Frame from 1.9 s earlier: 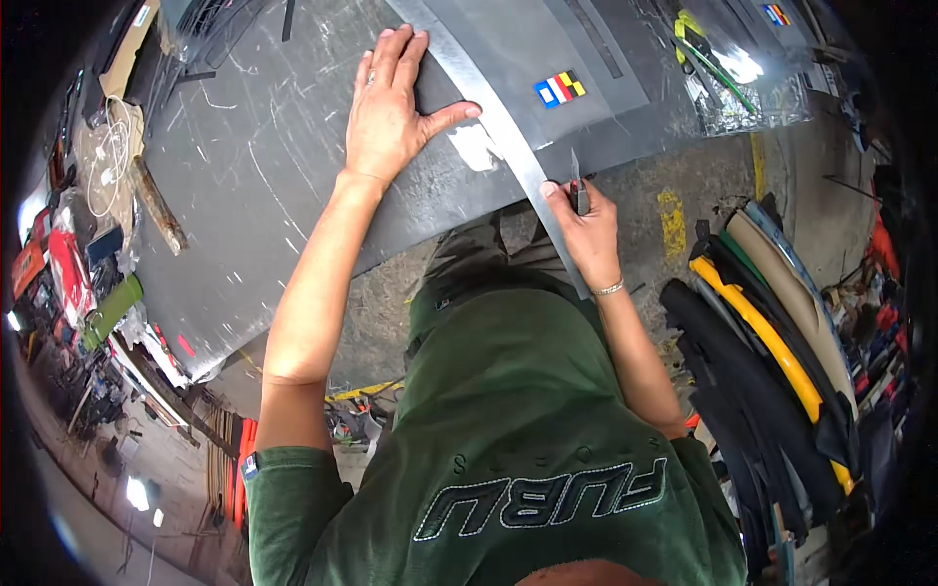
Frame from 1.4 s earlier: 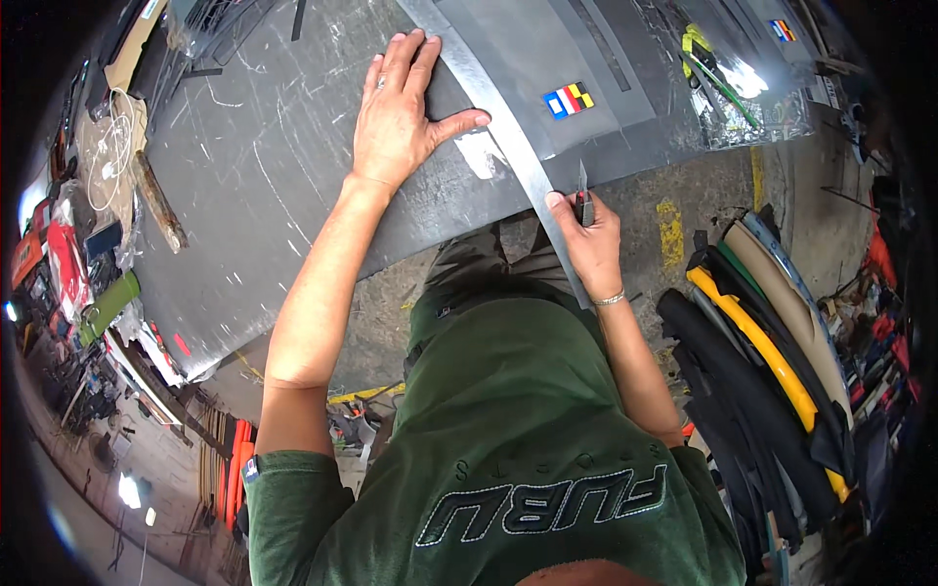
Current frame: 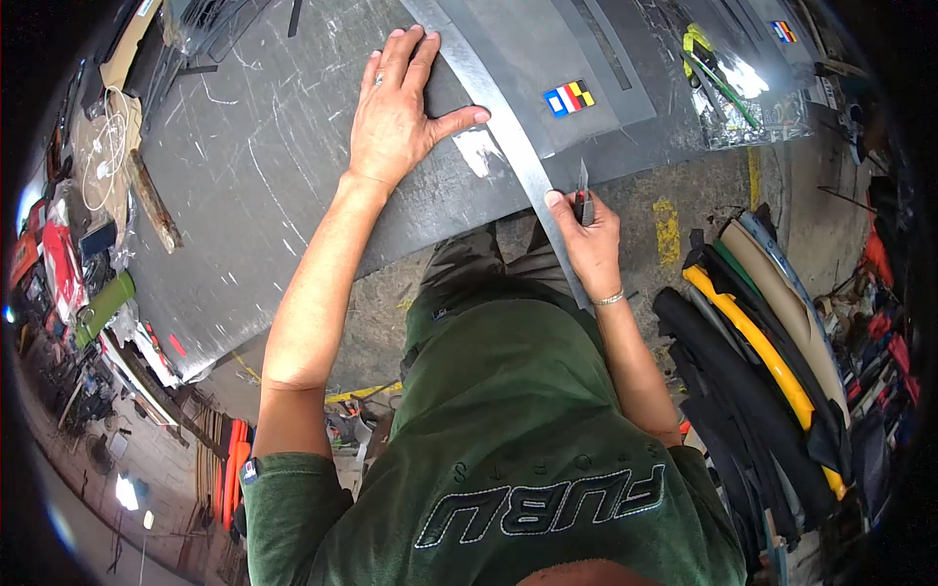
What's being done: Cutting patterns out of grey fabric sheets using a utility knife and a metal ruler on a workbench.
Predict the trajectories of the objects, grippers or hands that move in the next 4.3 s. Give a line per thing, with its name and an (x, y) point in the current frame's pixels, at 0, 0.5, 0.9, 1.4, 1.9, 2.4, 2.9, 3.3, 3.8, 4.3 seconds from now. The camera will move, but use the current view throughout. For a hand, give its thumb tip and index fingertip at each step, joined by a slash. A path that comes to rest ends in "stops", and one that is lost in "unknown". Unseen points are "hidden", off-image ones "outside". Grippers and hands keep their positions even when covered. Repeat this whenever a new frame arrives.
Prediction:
long metal ruler: (506, 129) (508, 126) (506, 124) (493, 110) (500, 113) (512, 123) (523, 137) (524, 137) (525, 145) (533, 145)
utility knife: (585, 201) (585, 194) (577, 174) (554, 145) (557, 146) (550, 109) (495, 49) (492, 51) (491, 53) (502, 60)
left hand: (488, 121)/(441, 37) (499, 117)/(441, 35) (498, 103)/(439, 20) (484, 93)/(424, 9) (492, 98)/(428, 9) (497, 101)/(440, 13) (497, 102)/(459, 27) (490, 102)/(456, 27) (493, 102)/(454, 30) (507, 106)/(462, 28)
right hand: (555, 197)/(564, 209) (555, 193)/(562, 197) (551, 180)/(556, 183) (534, 159)/(539, 154) (536, 159)/(543, 160) (564, 148)/(569, 111) (518, 69)/(502, 30) (510, 69)/(490, 28) (511, 68)/(494, 29) (526, 80)/(509, 42)

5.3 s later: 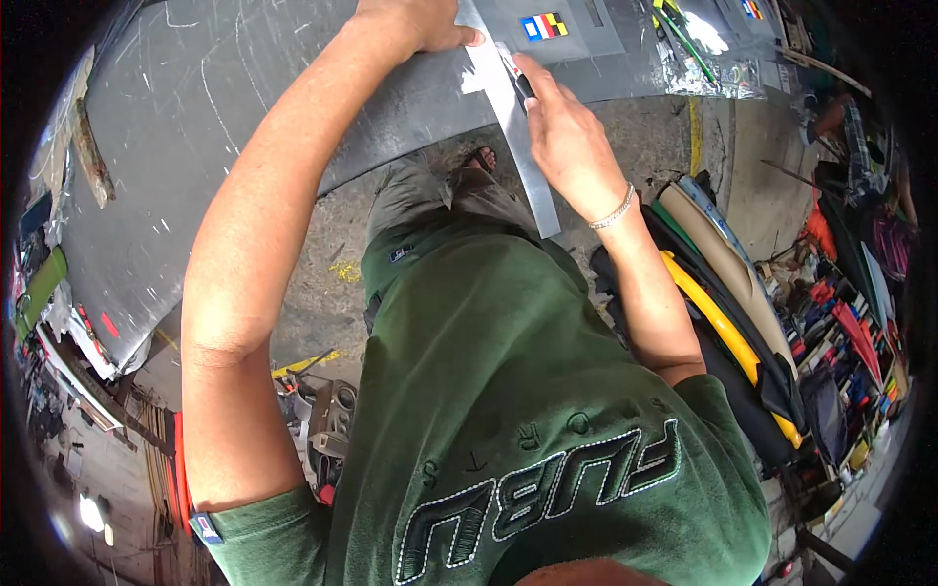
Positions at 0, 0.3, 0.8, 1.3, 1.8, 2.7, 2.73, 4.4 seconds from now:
utility knife: (520, 81) (637, 75) (665, 30) (527, 15) (490, 28) (480, 30) (480, 31) hidden
left hand: (470, 37)/outside (448, 36)/outside unknown
right hand: (537, 105)/(527, 62) (635, 105)/(655, 59) (635, 34)/(653, 17) outside outside outside outside outside

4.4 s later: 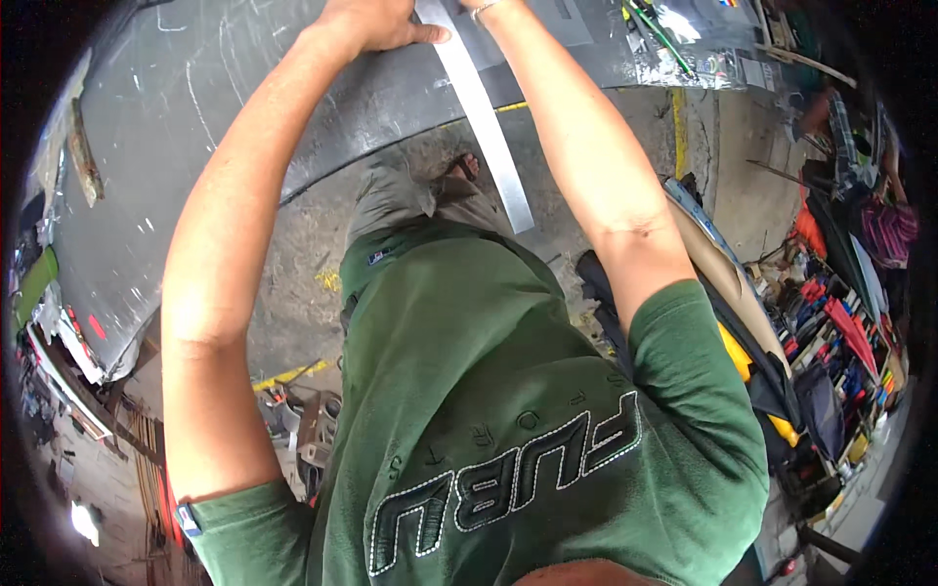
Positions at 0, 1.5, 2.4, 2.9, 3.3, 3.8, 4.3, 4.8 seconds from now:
long metal ruler: (466, 82) outside (521, 39) (551, 60) (590, 63) (575, 62) (554, 37) (447, 63)
utility knife: hidden (678, 188) (566, 94) (612, 207) (631, 230) (611, 214) (578, 203) (510, 145)
grey fabric sheet with flag patch: (554, 18) (554, 18) (554, 18) outside (507, 12) (489, 9) (509, 3) outside
left hand: (435, 35)/outside (532, 193)/(502, 195) (530, 82)/(531, 60) (436, 11)/outside (468, 37)/outside (443, 42)/outside unknown
right hand: outside (658, 223)/(647, 176) (550, 103)/(547, 103) (601, 195)/(601, 205) (618, 219)/(610, 224) (593, 199)/(589, 211) (561, 177)/(559, 189) (487, 141)/(502, 141)

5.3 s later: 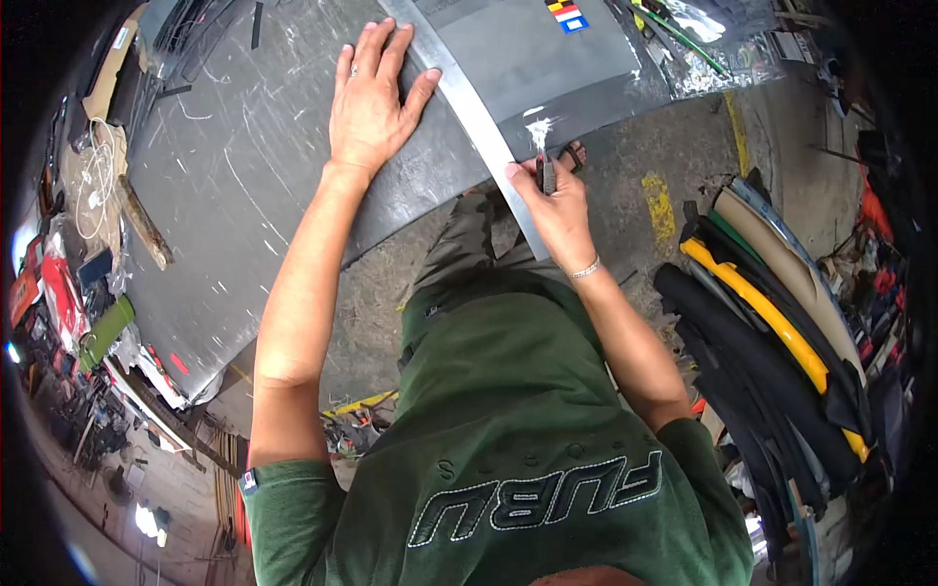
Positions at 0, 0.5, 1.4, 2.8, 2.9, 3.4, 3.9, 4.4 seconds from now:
long metal ruler: (469, 108) (472, 110) (469, 98) (474, 112) (473, 112) (477, 114) (473, 110) (460, 83)
right hand: (513, 169)/(518, 176) (516, 157)/(528, 175) (524, 161)/(534, 177) (518, 164)/(529, 181) (516, 164)/(528, 181) (518, 163)/(527, 180) (518, 163)/(529, 177) (525, 162)/(539, 180)

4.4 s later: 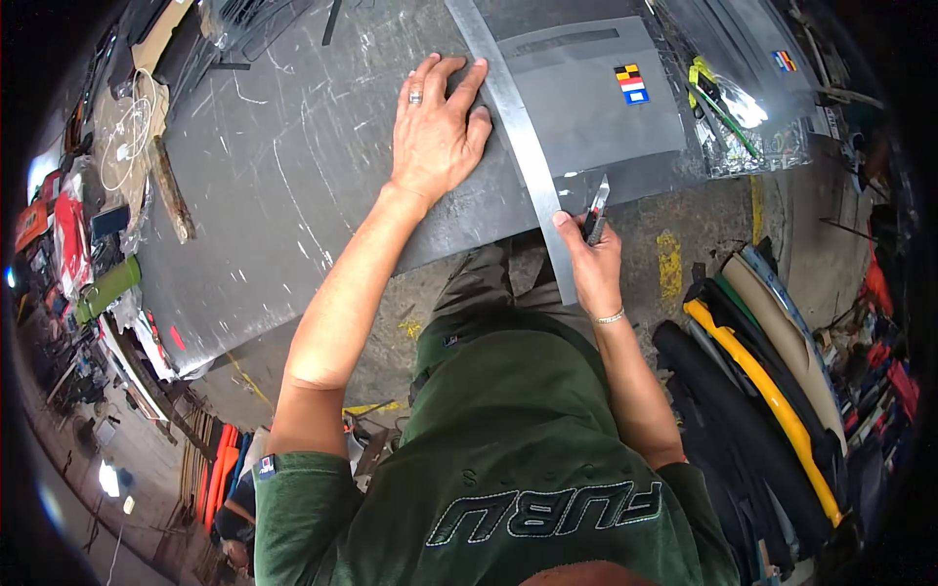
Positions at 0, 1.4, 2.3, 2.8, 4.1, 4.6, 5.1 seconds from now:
long metal ruler: (519, 129) (532, 163) (535, 169) (538, 177) hidden (547, 187) (546, 187)
utility knife: (595, 217) (597, 212) (592, 209) (603, 218) (568, 193) stops
right hand: (564, 216)/(572, 233) (562, 214)/(568, 230) (559, 207)/(569, 233) (598, 242)/(625, 195) (583, 222)/(578, 174) stops

